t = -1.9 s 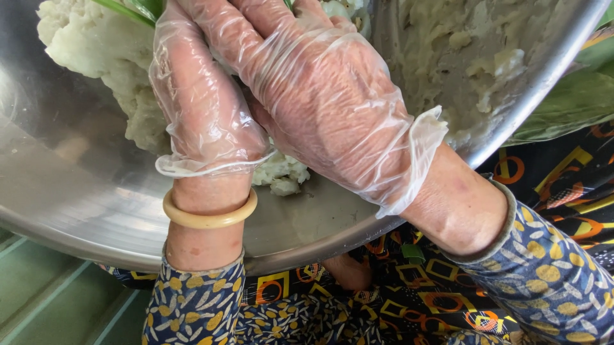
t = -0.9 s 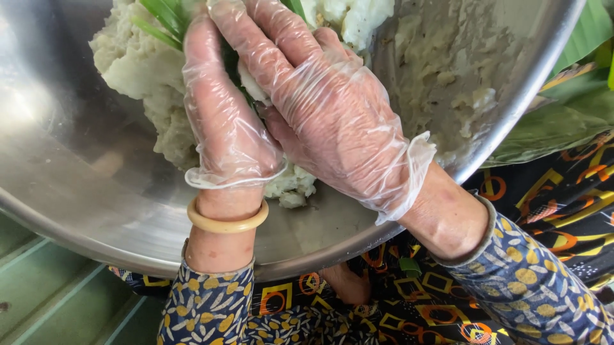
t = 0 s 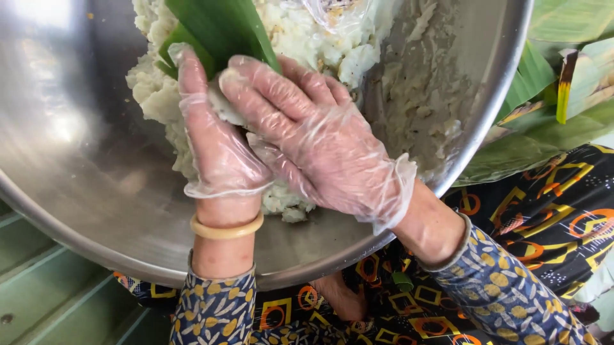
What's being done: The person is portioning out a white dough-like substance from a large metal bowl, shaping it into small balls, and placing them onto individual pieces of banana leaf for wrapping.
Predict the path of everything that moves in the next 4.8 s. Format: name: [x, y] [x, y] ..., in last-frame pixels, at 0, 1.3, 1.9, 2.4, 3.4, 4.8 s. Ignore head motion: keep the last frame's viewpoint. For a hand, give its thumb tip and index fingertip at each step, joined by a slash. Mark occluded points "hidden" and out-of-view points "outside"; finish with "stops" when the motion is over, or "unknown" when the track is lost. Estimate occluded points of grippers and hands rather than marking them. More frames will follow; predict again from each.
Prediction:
green banana leaf wrapper: [223, 34] [244, 34] [238, 35] [240, 69] [249, 99] [239, 106]
oblong filled dough piece: [225, 103] [266, 105] [262, 98] [276, 132] [292, 136] hidden
left hand: [193, 62]/[227, 37] [210, 48]/[250, 89] [222, 60]/[251, 49] [221, 35]/[251, 32] [222, 40]/[270, 42] [185, 58]/[221, 67]
right hand: [262, 148]/[232, 78] [311, 74]/[319, 70] [266, 128]/[274, 99] [259, 132]/[255, 87] [250, 106]/[262, 80] [266, 145]/[262, 98]

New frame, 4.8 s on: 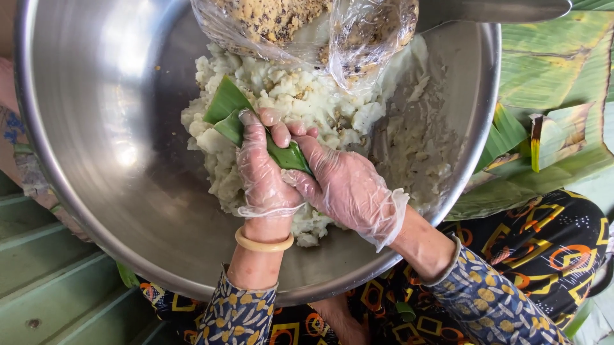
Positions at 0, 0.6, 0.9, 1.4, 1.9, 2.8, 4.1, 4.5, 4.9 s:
green banana leaf wrapper: [278, 149] [285, 132] [274, 131] [269, 127] [271, 126] [284, 132] [265, 114] stops
left hand: [243, 112]/[269, 119] [263, 113]/[289, 108] [245, 115]/[280, 106] [241, 116]/[281, 105] [244, 115]/[295, 113] [270, 113]/[304, 112] [285, 119]/[308, 114] stops
right hand: [297, 180]/[295, 143] [308, 166]/[297, 118] [307, 171]/[292, 121] [308, 176]/[294, 123] [309, 175]/[296, 120] [309, 175]/[298, 123] [311, 177]/[296, 120] stops

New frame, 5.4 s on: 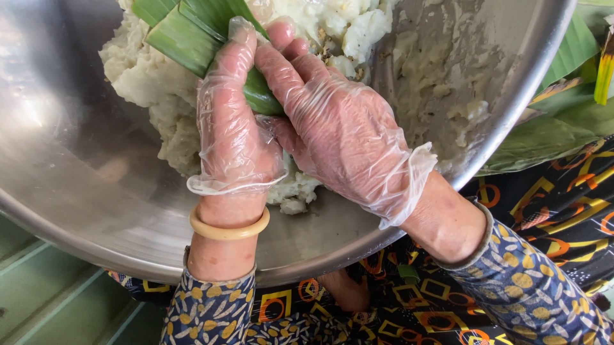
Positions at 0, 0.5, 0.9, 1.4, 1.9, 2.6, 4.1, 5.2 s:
green banana leaf wrapper: [203, 40] [202, 48] [199, 54] [203, 52] [196, 41] [224, 35] [177, 42] [197, 25]
left hand: [237, 42]/[269, 30] [238, 47]/[274, 38] [236, 53]/[269, 43] [250, 44]/[288, 47] [232, 31]/[266, 15] [184, 16]/outside [205, 8]/[256, 53] outside/[259, 30]
right hand: [286, 129]/[258, 42] [284, 124]/[257, 41] [286, 118]/[258, 46] [292, 107]/[266, 38] [284, 101]/[259, 40] [280, 106]/[258, 22] [259, 110]/[264, 34] [286, 91]/[299, 7]

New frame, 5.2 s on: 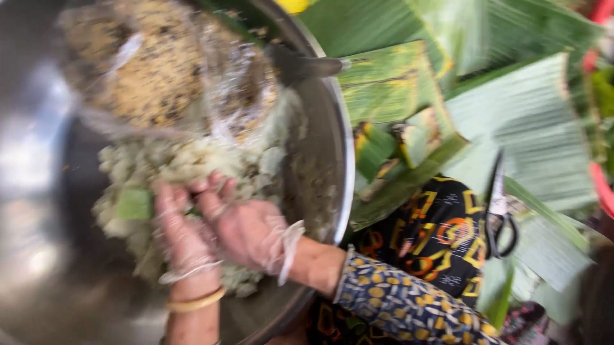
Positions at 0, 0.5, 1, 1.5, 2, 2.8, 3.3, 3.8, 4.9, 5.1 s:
green banana leaf wrapper: [144, 204] [536, 91] hidden hidden hidden hidden hidden hidden hidden hidden
lump of white dough: hidden hidden hidden hidden hidden [216, 249] [209, 189] [211, 194] [232, 213] [226, 209]
bunch of large, partly yellowed banana leaves: [398, 101] [398, 101] [398, 101] [398, 101] [398, 101] [398, 101] [398, 101] [425, 26] [536, 78] [536, 78]
left hand: [165, 181]/[187, 191] [231, 208]/[239, 183] [114, 193]/[132, 172] [136, 186]/[153, 151] [133, 207]/[141, 184] [193, 189]/[248, 172] [208, 193]/[218, 171] [192, 186]/[195, 171] [229, 197]/[226, 166] [219, 194]/[218, 165]
right hand: [209, 223]/[204, 179] [564, 117]/[526, 121] [606, 174]/[607, 106] [294, 260]/[295, 254] [255, 302]/[258, 274] [213, 247]/[211, 230] [491, 31]/[536, 5] [484, 36]/[493, 17] [432, 78]/[428, 71] [374, 86]/[365, 44]

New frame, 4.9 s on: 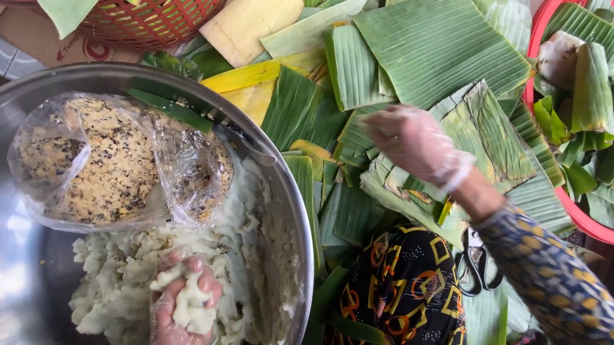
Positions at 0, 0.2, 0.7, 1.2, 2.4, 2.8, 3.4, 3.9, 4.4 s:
lump of white dough: [192, 302] [186, 298] [197, 289] [186, 295] [190, 295] [199, 295] outside outside [148, 318]
broad yellow-edged banana leaf sheet: [357, 213] [357, 213] [357, 213] [350, 233] [411, 138] stops
small dark green banana leaf piece: hidden hidden hidden hidden [341, 246] [343, 230] [357, 208] outside outside
left hand: [188, 284]/[179, 255] [177, 284]/[172, 255] [165, 271]/[171, 250] [154, 280]/[157, 256] [178, 268]/[174, 253] [186, 263]/[181, 252] outside/[38, 338] [121, 336]/[156, 297] [107, 292]/[137, 256]
right hand: [367, 130]/[362, 123] [314, 145]/[296, 109] [376, 161]/[378, 165] [365, 209]/[341, 209] [350, 216]/[350, 220] [326, 297]/[341, 278] [414, 251]/[402, 189] outside outside/[104, 300]

